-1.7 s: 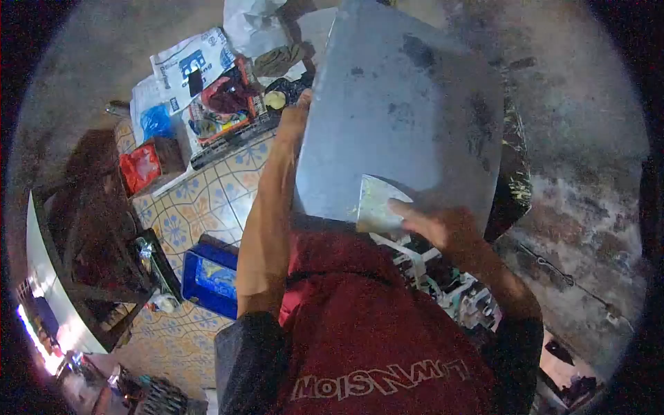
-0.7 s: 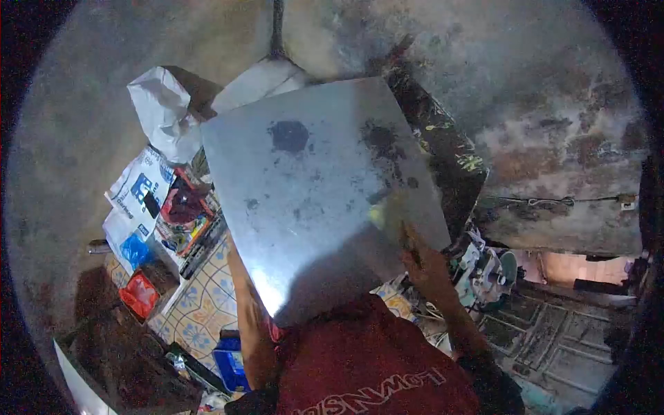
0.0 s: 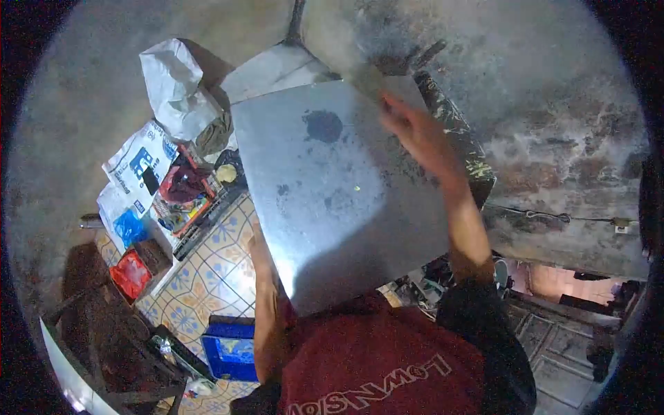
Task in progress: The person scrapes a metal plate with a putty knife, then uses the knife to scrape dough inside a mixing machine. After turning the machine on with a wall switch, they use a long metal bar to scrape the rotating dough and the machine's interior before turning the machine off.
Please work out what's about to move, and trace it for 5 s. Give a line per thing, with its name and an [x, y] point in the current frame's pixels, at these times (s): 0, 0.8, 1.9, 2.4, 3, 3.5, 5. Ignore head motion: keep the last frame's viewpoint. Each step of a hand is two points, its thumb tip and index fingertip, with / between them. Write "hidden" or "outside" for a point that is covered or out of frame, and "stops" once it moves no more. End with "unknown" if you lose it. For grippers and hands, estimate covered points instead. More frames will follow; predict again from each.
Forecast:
square gray metal tray: [340, 187] [330, 175] [331, 169] [325, 173] [325, 181] [318, 176] [270, 127]
wide-blade putty knife: [371, 88] [337, 87] [343, 78] [370, 11] [397, 126] [345, 91] [468, 156]
left hand: [260, 228]/[272, 220] [261, 214]/[279, 228] [248, 213]/[266, 233] [233, 211]/[257, 214] [215, 239]/[244, 249] [228, 213]/[251, 222] [163, 199]/[171, 206]
right hand: [384, 121]/[385, 96] [348, 106]/[345, 93] [367, 91]/[354, 79] [388, 44]/[381, 28] [415, 159]/[413, 132] [366, 108]/[356, 90] [469, 178]/[471, 167]

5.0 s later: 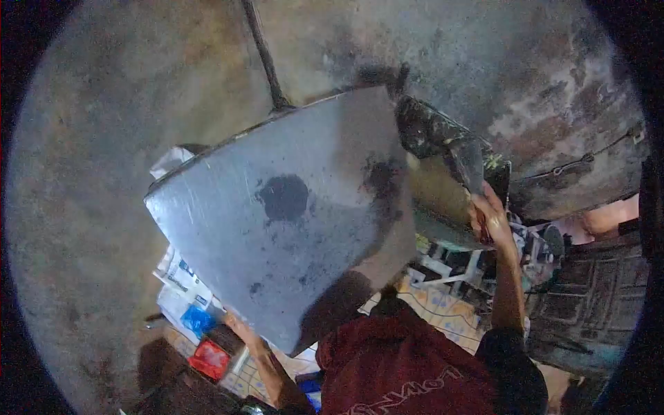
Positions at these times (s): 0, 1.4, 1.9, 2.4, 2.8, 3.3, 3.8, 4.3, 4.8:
square gray metal tray: [296, 218] [239, 243] [234, 242] [253, 182] [250, 193] [253, 192] [260, 195] stops
wide-blade putty knife: [470, 174] [302, 197] [315, 207] [327, 231] [334, 245] [310, 229] [497, 187] [506, 172] [482, 159]
left hand: [230, 303]/[239, 306] [219, 343]/[223, 361] [196, 313]/[207, 327] [230, 191]/[234, 197] [233, 210]/[238, 213] [226, 212]/[230, 212] [341, 174]/[339, 171] [380, 145]/[367, 148] [378, 146]/[364, 146]
right hand: [477, 198]/[477, 181] [318, 216]/[309, 203] [328, 214]/[320, 210] [331, 245]/[335, 234] [332, 253]/[344, 255] [316, 240]/[323, 239] [505, 211]/[512, 201] [520, 178]/[520, 177] [497, 174]/[497, 173]

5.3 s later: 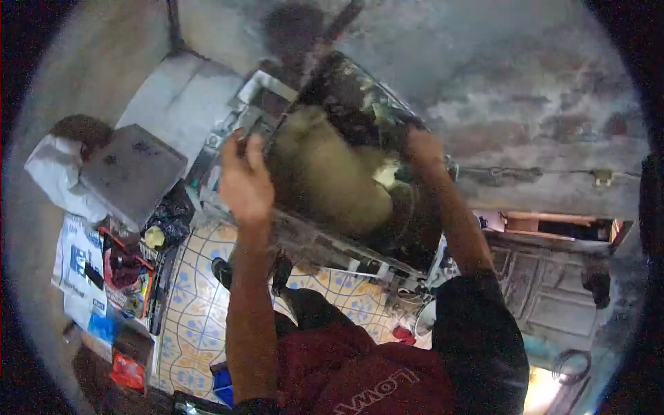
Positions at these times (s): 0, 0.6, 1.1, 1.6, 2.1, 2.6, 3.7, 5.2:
wide-blade putty knife: [396, 122] [385, 100] [392, 99] [361, 85] [344, 101] [406, 128] [345, 108] [398, 139]
right hand: [411, 140]/[413, 137] [401, 115]/[403, 110] [408, 114]/[415, 112] [382, 87]/[383, 83] [356, 104]/[358, 96] [415, 149]/[419, 139] [352, 114]/[358, 104] [419, 154]/[420, 151]

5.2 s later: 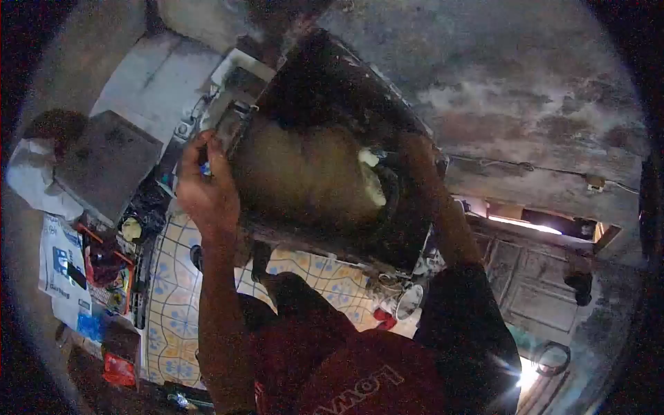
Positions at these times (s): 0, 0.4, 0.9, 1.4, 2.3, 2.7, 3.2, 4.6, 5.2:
wide-blade putty knife: [386, 127] [371, 106] [375, 97] [384, 81] [385, 113] [443, 141] [453, 158] [333, 98] [369, 99]
left hand: [214, 140]/[211, 135] [211, 146]/[208, 137] [213, 145]/[209, 140] [208, 145]/[206, 132] [204, 154]/[192, 151] [209, 161]/[189, 155] [212, 162]/[191, 156] [206, 158]/[191, 155] [203, 158]/[181, 152]
right hand: [408, 145]/[409, 141] [387, 128]/[392, 121] [394, 101]/[400, 99] [399, 95]/[402, 91] [399, 133]/[402, 122] [462, 164]/[460, 145] [467, 172]/[469, 159] [353, 96]/[363, 89] [385, 113]/[385, 103]

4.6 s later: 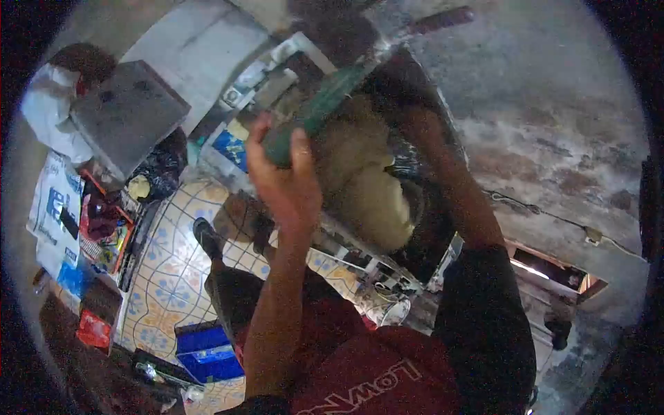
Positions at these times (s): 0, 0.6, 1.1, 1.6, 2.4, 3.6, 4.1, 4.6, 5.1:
wide-blade putty knife: [394, 108] [430, 119] [458, 156] [439, 160] [463, 263] [433, 278] [418, 247] [425, 254] [466, 270]
left hand: [295, 132]/[274, 123] [292, 131]/[265, 117] [300, 133]/[273, 118] [301, 135]/[276, 120] [329, 130]/[292, 106] [332, 127]/[297, 107] [334, 128]/[302, 108] [324, 127]/[293, 108] [334, 127]/[301, 107]
right hand: [413, 111]/[423, 108] [442, 136]/[442, 126] [459, 171]/[461, 162] [454, 177]/[453, 169] [473, 292]/[475, 278] [453, 287]/[449, 282] [435, 253]/[434, 249] [426, 288]/[426, 278] [451, 279]/[453, 274]

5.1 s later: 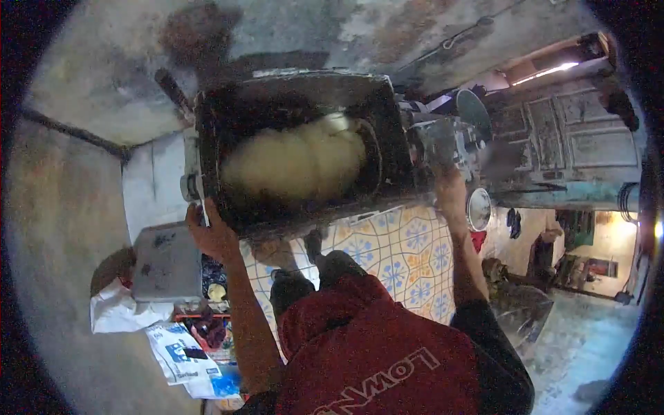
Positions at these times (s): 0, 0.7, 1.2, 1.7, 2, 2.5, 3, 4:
wide-blade putty knife: [442, 150] [415, 145] [421, 143] [417, 154] [413, 161] [383, 160] [415, 165] [426, 145]
right hand: [433, 171]/[435, 163] [417, 157]/[418, 168] [419, 160]/[421, 164] [407, 178]/[410, 168] [427, 184]/[418, 173] [399, 185]/[403, 178] [417, 194]/[425, 189] [420, 166]/[427, 157]

